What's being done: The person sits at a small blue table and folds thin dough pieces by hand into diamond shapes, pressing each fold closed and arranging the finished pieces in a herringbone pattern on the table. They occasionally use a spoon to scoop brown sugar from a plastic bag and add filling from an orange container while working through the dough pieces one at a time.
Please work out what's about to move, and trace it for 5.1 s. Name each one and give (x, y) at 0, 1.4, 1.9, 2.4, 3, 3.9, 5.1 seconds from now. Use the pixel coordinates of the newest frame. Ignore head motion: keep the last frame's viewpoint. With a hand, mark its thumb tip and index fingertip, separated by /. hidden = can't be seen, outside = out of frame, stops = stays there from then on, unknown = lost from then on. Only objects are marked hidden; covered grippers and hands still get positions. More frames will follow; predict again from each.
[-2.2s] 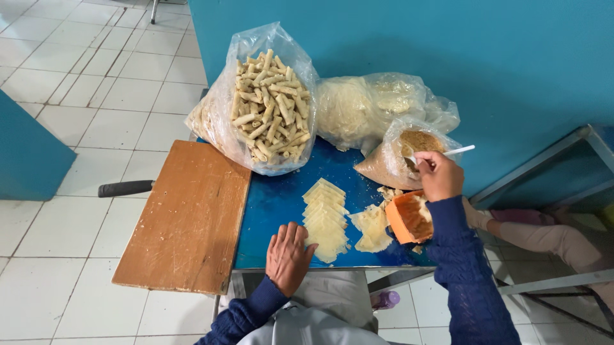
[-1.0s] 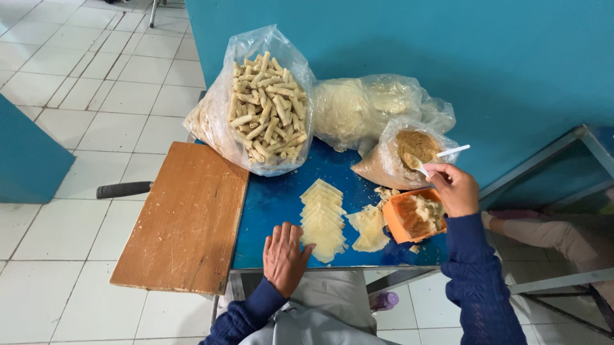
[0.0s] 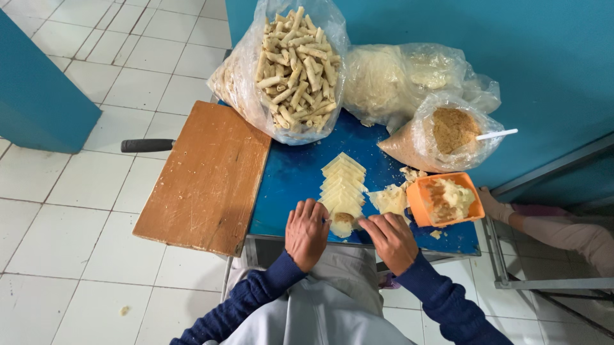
small white plastic spoon: (353, 221) (457, 139) stops
left hand: (328, 221)/(324, 217) (332, 233)/(338, 214) (332, 233)/(336, 211) (333, 232)/(337, 211) (340, 235)/(339, 217) (341, 215)/(340, 211) (339, 211)/(338, 205)
right hand: (373, 228)/(363, 217) (387, 203)/(380, 198) (364, 218)/(365, 212) (364, 219)/(360, 215) (357, 217)/(357, 215) (347, 218)/(348, 210) (347, 210)/(350, 203)

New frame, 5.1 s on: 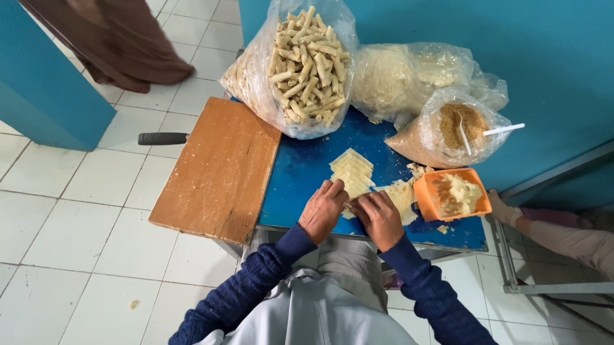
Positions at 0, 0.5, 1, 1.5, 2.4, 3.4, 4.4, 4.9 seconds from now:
small white plastic spoon: (464, 135) (464, 135) (464, 135) (464, 135) (464, 135) (473, 127) (450, 150) (459, 153)
thin dough wrapper: (349, 207) (353, 206) (363, 191) (371, 170) hidden hidden hidden hidden
left hand: (346, 207)/(345, 201) (345, 206)/(346, 192) (339, 219)/(348, 200) (347, 222)/(351, 202) (285, 259)/(285, 253) (330, 209)/(321, 204) (326, 206)/(320, 207) (328, 206)/(325, 199)
right hand: (353, 206)/(357, 199) (366, 212)/(359, 199) (371, 194)/(354, 168) (364, 162)/(368, 143) (432, 179)/(419, 169) (481, 137)/(482, 127) (461, 163)/(458, 153) (475, 168)/(470, 159)

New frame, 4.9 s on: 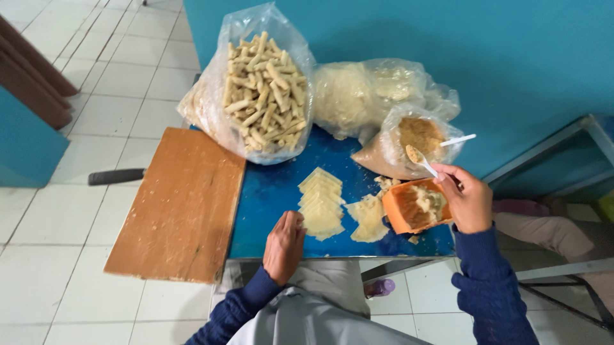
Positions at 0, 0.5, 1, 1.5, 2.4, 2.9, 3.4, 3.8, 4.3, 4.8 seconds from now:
small white plastic spoon: (424, 162) (336, 225) (339, 227) (429, 161) (419, 156) stops
left hand: (303, 227)/(300, 220) (306, 228)/(304, 219) (313, 224)/(310, 216) (317, 238)/(317, 221) (321, 239)/(319, 220) (323, 243)/(320, 221) (320, 227)/(318, 223) (316, 225)/(318, 220) (320, 225)/(317, 221) (321, 226)/(319, 220)
right hand: (440, 175)/(435, 167) (354, 231)/(346, 223) (364, 238)/(351, 225) (447, 176)/(440, 166) (347, 229)/(348, 225) (340, 234)/(333, 220) (335, 221)/(333, 217) (330, 225)/(325, 218) (329, 222)/(327, 217) (328, 220)/(329, 215)

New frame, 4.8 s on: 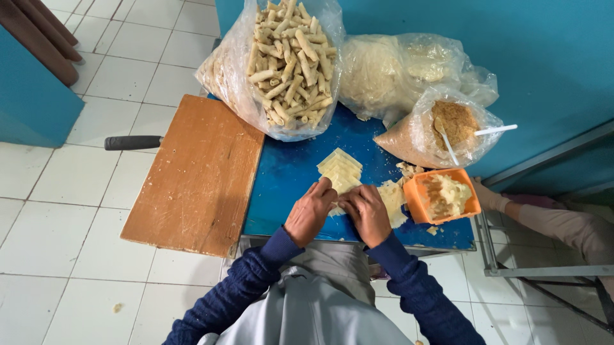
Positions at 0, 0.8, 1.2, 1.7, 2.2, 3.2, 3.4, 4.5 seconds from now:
clear plastic bag of dough rolls: (282, 68) (282, 68) (282, 68) (282, 68) (282, 68) (282, 68) (287, 58) (254, 9)
thin dough wrapper: (338, 204) (351, 186) (355, 173) hidden hidden hidden hidden hidden
left hand: (334, 207)/(332, 201) (334, 226)/(339, 207) (340, 229)/(346, 210) (338, 229)/(347, 211) (285, 175)/(283, 158) (263, 41)/(228, 31) (248, 23)/(243, 52) outside
right hand: (342, 202)/(342, 198) (357, 194)/(340, 171) (357, 176)/(353, 153) (421, 96)/(411, 84) (324, 65)/(324, 27) outside/(335, 2) (331, 11)/(331, 39) (232, 14)/outside

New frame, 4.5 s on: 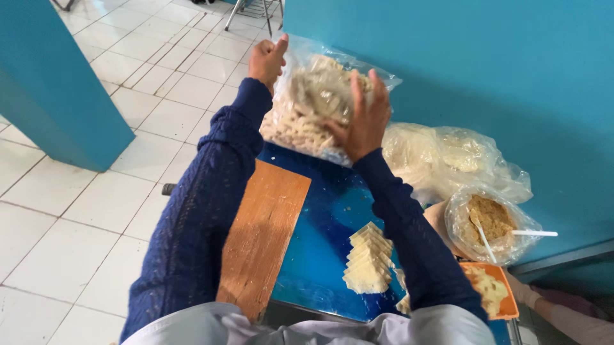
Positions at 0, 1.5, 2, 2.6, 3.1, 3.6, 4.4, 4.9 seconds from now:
small white plastic spoon: (485, 240) (485, 240) (485, 240) (475, 230) (484, 234) (477, 242) (375, 278) (374, 277)
clear plastic bag of dough rolls: (319, 103) (328, 135) (322, 136) stops
left hand: (303, 6)/(287, 45) (289, 172)/(276, 147) (318, 239)/(302, 214) (345, 278)/(338, 265) (343, 272)/(339, 268) (338, 276)/(338, 264) (343, 269)/(339, 271) (350, 274)/(344, 266)
right hand: (300, 104)/(350, 32) (384, 107)/(388, 91) (387, 204)/(381, 206) (480, 241)/(489, 239) (496, 250)/(496, 242) (495, 259)/(490, 250) (399, 293)/(392, 283) (404, 291)/(394, 280)

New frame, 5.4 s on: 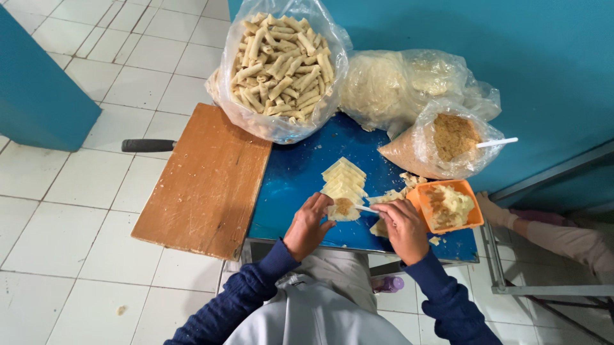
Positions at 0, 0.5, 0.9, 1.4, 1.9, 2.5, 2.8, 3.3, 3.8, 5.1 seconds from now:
small white plastic spoon: (357, 206) (423, 193) (449, 148) (451, 155) stops
left hand: (334, 225)/(331, 206) (333, 224)/(335, 207) (335, 222)/(335, 204) (335, 221)/(336, 205) (337, 222)/(338, 206) (336, 203)/(337, 201) (336, 213)/(335, 206) (339, 201)/(338, 200) (328, 207)/(334, 196) (339, 224)/(343, 207)
right hand: (382, 213)/(374, 206) (444, 210)/(438, 200) (472, 160)/(468, 146) (358, 219)/(361, 209) (349, 219)/(347, 206) (348, 204)/(349, 200) (345, 210)/(345, 203) (345, 204)/(348, 201) (353, 211)/(346, 195) (453, 125)/(451, 115)

